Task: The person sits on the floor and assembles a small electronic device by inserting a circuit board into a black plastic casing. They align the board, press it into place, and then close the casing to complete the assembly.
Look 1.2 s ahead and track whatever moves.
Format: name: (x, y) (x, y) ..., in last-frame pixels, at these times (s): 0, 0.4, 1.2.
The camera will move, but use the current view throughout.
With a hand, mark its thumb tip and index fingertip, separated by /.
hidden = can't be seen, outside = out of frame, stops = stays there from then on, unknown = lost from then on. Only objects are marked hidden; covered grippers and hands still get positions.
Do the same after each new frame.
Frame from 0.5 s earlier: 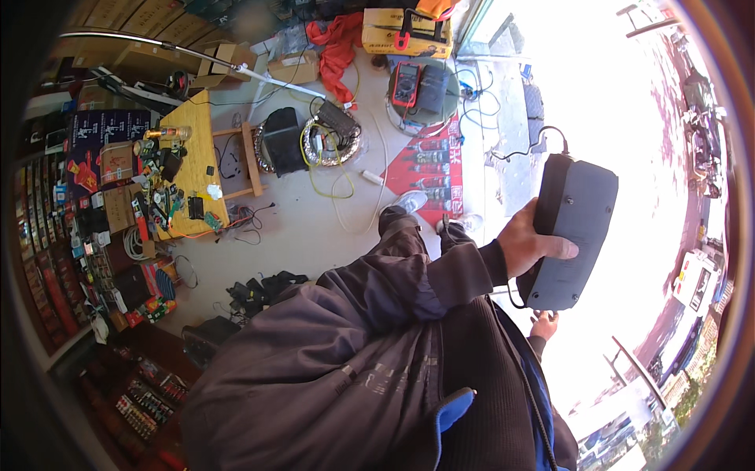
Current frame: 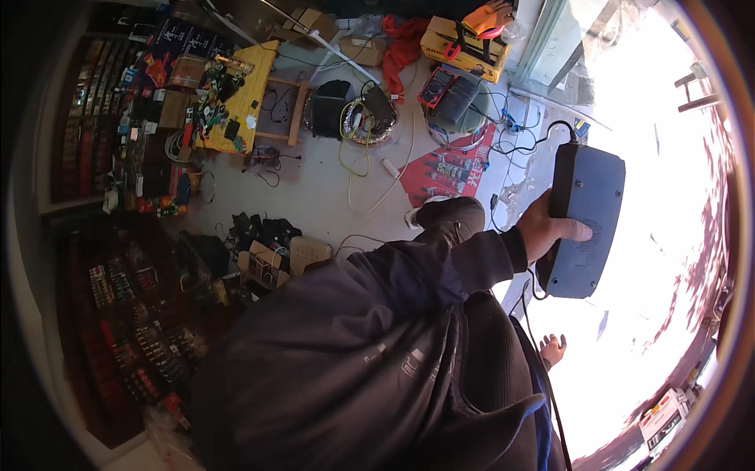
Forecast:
black plastic charger with cables: (583, 221) (610, 207) (300, 247)
left hand: (585, 235)/(592, 203) (614, 218)/(613, 189) (289, 261)/(296, 238)
right hand: (555, 337)/(564, 335) (589, 329)/(596, 327) (581, 230)/(587, 220)

